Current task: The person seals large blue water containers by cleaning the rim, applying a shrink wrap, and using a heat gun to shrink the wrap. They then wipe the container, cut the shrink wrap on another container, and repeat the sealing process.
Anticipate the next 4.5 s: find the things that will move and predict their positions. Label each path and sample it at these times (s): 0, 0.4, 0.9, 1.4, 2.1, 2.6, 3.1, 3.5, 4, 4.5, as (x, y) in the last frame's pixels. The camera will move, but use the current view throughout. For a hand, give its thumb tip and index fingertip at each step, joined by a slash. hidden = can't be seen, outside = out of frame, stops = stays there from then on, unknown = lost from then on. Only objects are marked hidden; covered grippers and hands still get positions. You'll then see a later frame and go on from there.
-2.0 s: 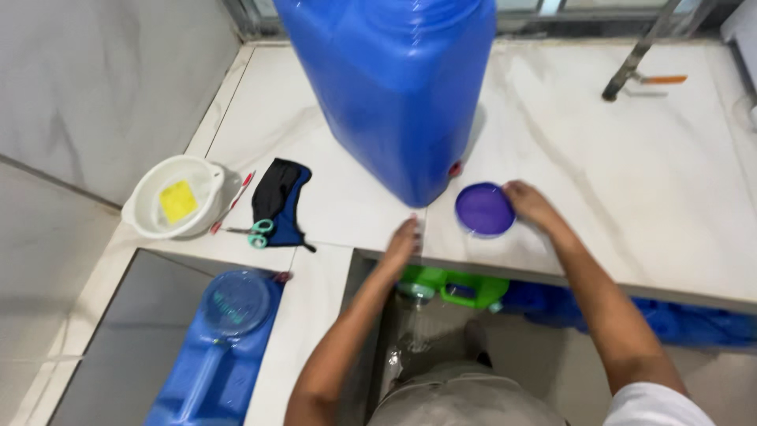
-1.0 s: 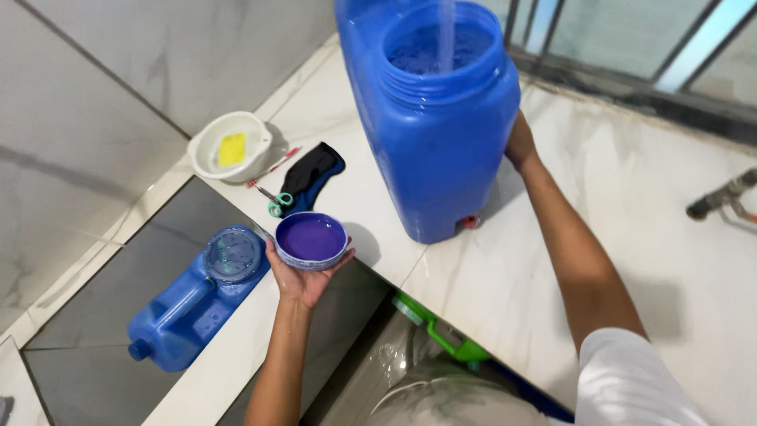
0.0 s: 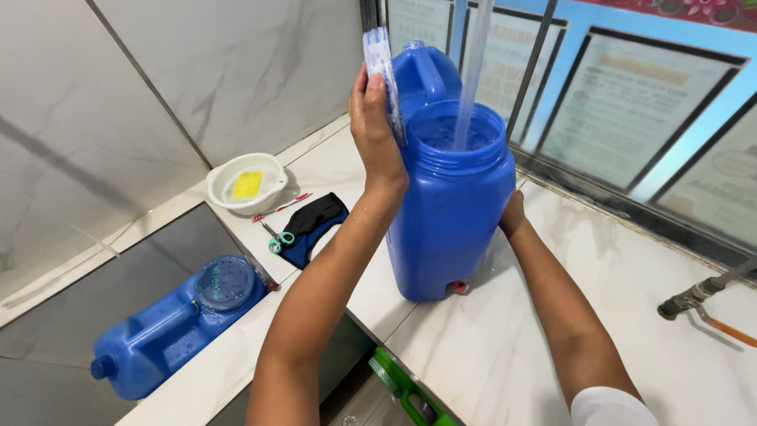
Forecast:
purple round lid: (383, 83) (399, 80) (399, 81) (402, 80) (389, 71) (401, 81) (462, 107) (442, 124) (451, 126) (452, 130)
left hand: (371, 81)/(373, 60) (391, 91)/(384, 65) (391, 94)/(386, 66) (393, 94)/(389, 67) (382, 87)/(381, 61) (393, 95)/(387, 66) (487, 139)/(459, 93) (468, 140)/(462, 119) (413, 105)/(395, 89) (414, 103)/(413, 84)
right hand: (473, 193)/(478, 171) (475, 193)/(479, 172) (509, 222)/(507, 202) (484, 209)/(493, 190) (482, 204)/(492, 180) (503, 239)/(515, 209) (538, 97)/(520, 87) (480, 117)/(454, 99) (494, 95)/(482, 110) (489, 110)/(487, 99)

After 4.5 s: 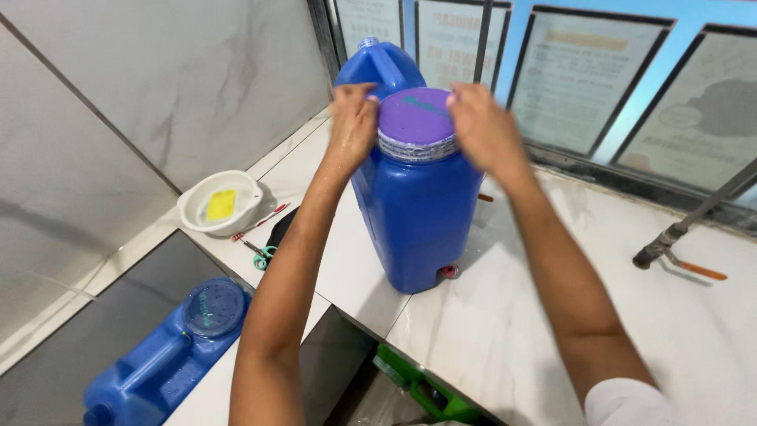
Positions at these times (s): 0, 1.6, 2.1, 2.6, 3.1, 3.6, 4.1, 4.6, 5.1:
large blue water container: (416, 189) (420, 178) (435, 287) (442, 403) outside outside outside outside outside
purple round lid: (418, 120) (413, 101) (425, 275) outside outside outside outside hidden hidden
right hand: (450, 96)/(447, 85) (457, 238)/(442, 232) (463, 320)/(439, 313) outside outside outside outside outside outside

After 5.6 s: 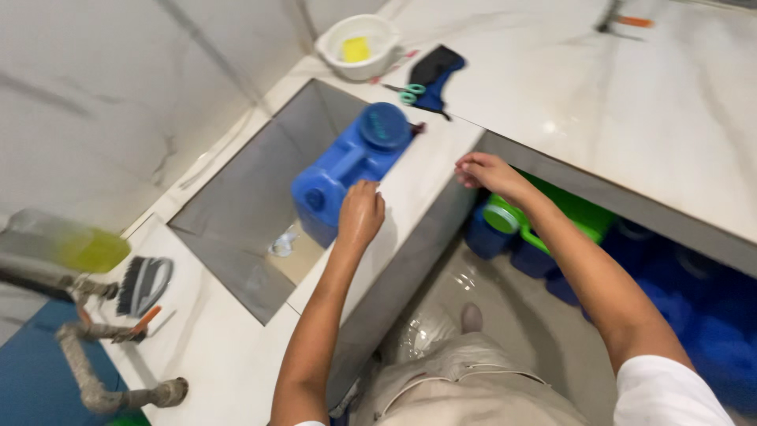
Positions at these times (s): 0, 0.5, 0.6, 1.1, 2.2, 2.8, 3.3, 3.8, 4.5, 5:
blue water container with yellow tie: (349, 172) (332, 173) (327, 171) (325, 168) (306, 183) (322, 161) (317, 178) (312, 192) (221, 214) (208, 226)
blue round lid with green writing: (384, 124) (338, 104) (332, 102) (319, 97) (386, 73) stops
left hand: (382, 194)/(380, 184) (337, 162)/(319, 164) (328, 161)/(310, 163) (323, 157)/(305, 159) (279, 178)/(266, 187) (294, 142)/(283, 135) (290, 170)/(279, 174) (297, 211)/(288, 216) (174, 188)/(163, 204) (155, 180)/(145, 203)
right hand: (466, 166)/(459, 167) (324, 141)/(326, 130) (310, 134)/(320, 138) (294, 134)/(309, 133) (259, 122)/(260, 132) (245, 104)/(243, 114) (254, 115)/(256, 124) (254, 122)/(257, 129) (264, 141)/(271, 146) (256, 150)/(256, 160)

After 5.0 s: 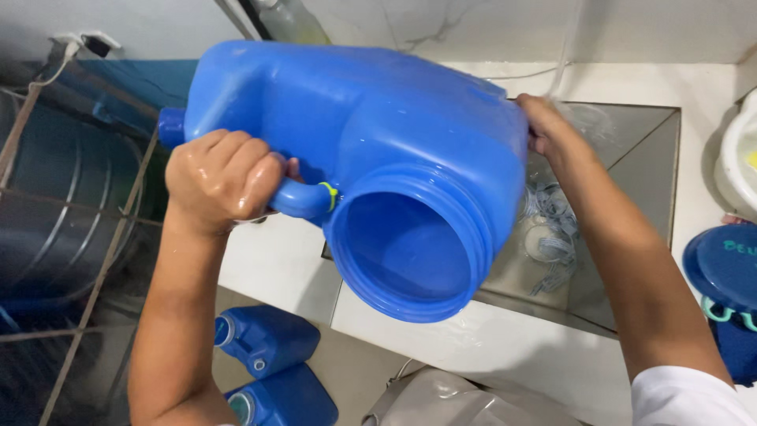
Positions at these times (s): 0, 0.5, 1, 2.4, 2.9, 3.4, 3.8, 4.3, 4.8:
blue water container with yellow tie: (361, 160) (381, 144) (470, 172) (504, 200) (510, 200) (524, 233) (513, 233) (521, 231) (492, 214)
left hand: (298, 148)/(263, 168) (300, 126)/(271, 142) (435, 162)/(427, 151) (479, 162)/(475, 153) (497, 172)/(492, 162) (501, 243)/(499, 242) (487, 283)/(481, 288) (485, 286)/(479, 293) (472, 227)/(468, 220)
right hand: (516, 100)/(503, 109) (533, 100)/(529, 104) (557, 48)/(543, 54) (510, 185)/(535, 162) (509, 97)/(512, 132) (539, 230)/(525, 245) (500, 240)/(489, 252) (497, 245)/(486, 254) (520, 190)/(515, 202)

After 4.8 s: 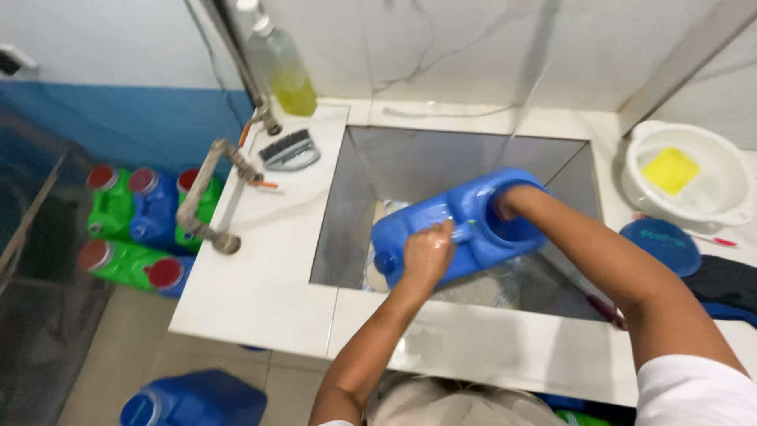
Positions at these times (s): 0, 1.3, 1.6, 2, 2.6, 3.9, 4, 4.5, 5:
blue water container with yellow tie: (461, 231) (466, 191) (498, 118) (533, 152) (532, 169) (567, 162) (566, 160) (517, 133) (540, 134)
orange valve lever: (265, 185) (265, 185) (266, 186) (271, 182) (239, 157) (249, 174) (247, 174) (264, 185) (264, 185)
left hand: (450, 241)/(447, 235) (308, 185)/(310, 183) (271, 178)/(270, 175) (274, 163)/(274, 160) (256, 155)/(234, 145) (260, 175)/(234, 154) (275, 187)/(251, 162) (358, 146)/(338, 129) (428, 218)/(407, 173)
right hand: (478, 210)/(475, 221) (467, 134)/(489, 120) (628, 72)/(607, 64) (507, 175)/(486, 177) (499, 182)/(481, 184) (501, 189)/(484, 183) (501, 189)/(484, 183) (503, 163)/(485, 155) (552, 163)/(534, 150)

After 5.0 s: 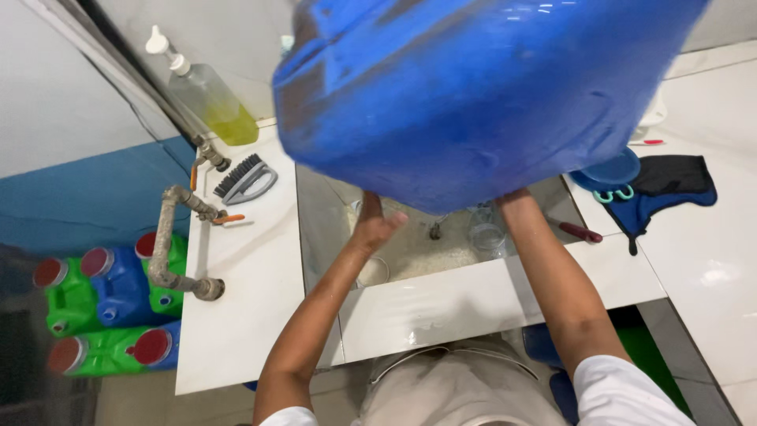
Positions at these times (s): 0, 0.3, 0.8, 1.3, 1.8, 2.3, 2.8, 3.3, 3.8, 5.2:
blue water container with yellow tie: (473, 95) (426, 88) (621, 108) (753, 139) outside outside outside outside outside hidden
blue round lid with green writing: (607, 169) (607, 169) (607, 169) (607, 169) (607, 169) (607, 169) (607, 169) (607, 169) (588, 167) (435, 110)
left hand: (398, 203)/(365, 167) (395, 185)/(353, 151) (482, 179)/(441, 103) (598, 185)/(575, 99) outside/(722, 117) outside outside/(741, 300) (634, 186)/(632, 180) (561, 159)/(541, 173) (440, 151)/(443, 146)
right hand: (492, 117)/(473, 111) (517, 143)/(503, 139) (576, 169)/(562, 172) (674, 208)/(668, 210) outside outside outside outside (752, 360)/(734, 363) (487, 170)/(481, 165)

